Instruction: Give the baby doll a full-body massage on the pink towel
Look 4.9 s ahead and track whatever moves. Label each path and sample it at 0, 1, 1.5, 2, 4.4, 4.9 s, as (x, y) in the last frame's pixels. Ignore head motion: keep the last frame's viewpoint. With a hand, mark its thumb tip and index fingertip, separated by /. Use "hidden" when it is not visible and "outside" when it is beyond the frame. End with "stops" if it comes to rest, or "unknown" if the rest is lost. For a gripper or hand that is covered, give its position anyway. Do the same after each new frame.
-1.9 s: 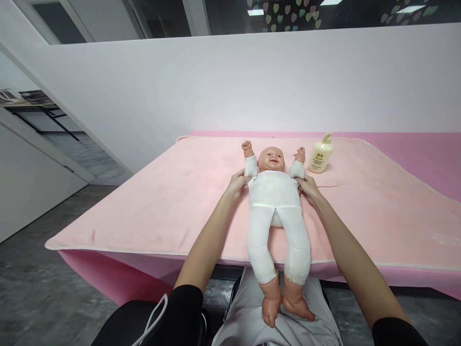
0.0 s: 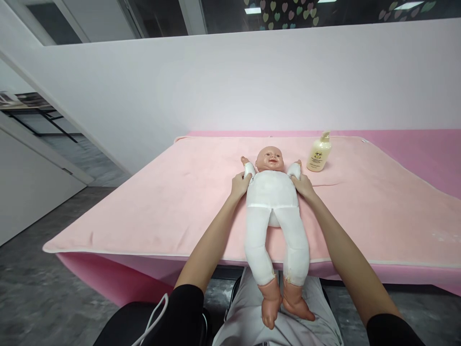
left hand: (250, 175)/(251, 180) (252, 182)/(250, 179) (247, 174)/(246, 166) (250, 174)/(253, 174) (250, 177)/(251, 173) (249, 178)/(253, 170)

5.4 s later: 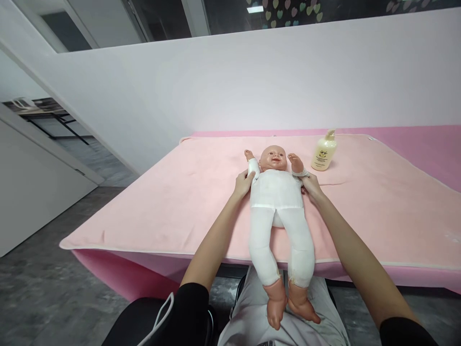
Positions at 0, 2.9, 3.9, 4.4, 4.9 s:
right hand: (296, 175)/(297, 177) (300, 174)/(300, 172) (296, 178)/(301, 179) (310, 170)/(312, 165) (317, 167)/(319, 163)

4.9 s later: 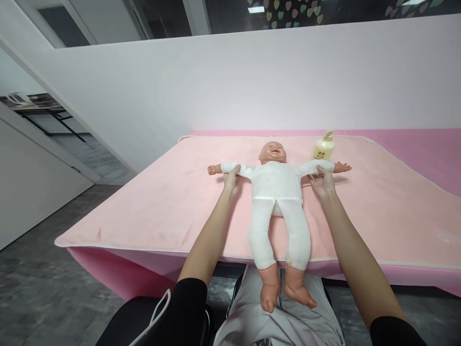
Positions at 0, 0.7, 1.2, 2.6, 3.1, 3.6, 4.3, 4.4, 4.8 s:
right hand: (315, 168)/(317, 164) (332, 170)/(337, 171) (348, 174)/(357, 170) (299, 178)/(302, 175) (320, 170)/(317, 169) (305, 168)/(312, 162) unknown

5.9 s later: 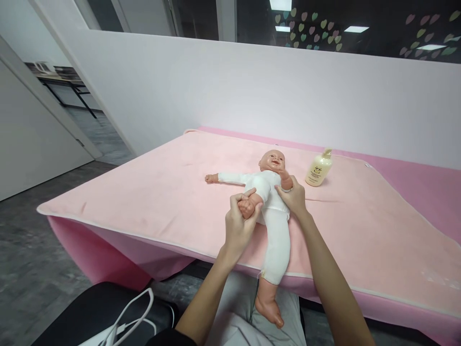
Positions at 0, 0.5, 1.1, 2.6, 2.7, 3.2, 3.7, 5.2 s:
left hand: (260, 206)/(248, 200) (261, 206)/(251, 198) (250, 249)/(234, 248) (249, 221)/(239, 218) (250, 243)/(237, 237) (252, 205)/(242, 201) (233, 248)/(224, 236) (225, 236)/(219, 214)
right hand: (275, 185)/(281, 178) (308, 178)/(311, 175) unknown

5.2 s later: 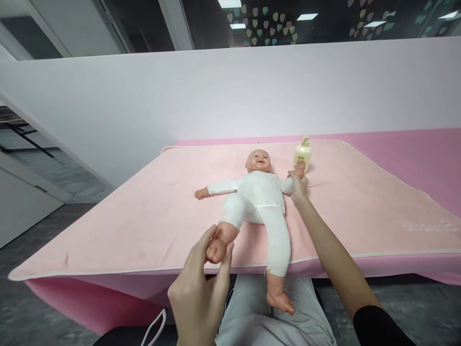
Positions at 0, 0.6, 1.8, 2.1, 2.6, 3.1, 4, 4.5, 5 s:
left hand: (227, 243)/(216, 225) (236, 221)/(231, 206) (221, 291)/(214, 270) (232, 296)/(231, 272) (231, 199)/(230, 200) unknown
right hand: (290, 173)/(291, 171) (274, 180)/(275, 177) (304, 174)/(315, 170) (308, 175)/(318, 174) (311, 176)/(325, 173) (302, 175)/(316, 164) (293, 181)/(291, 185) (289, 176)/(286, 176) (289, 297)/(293, 281)

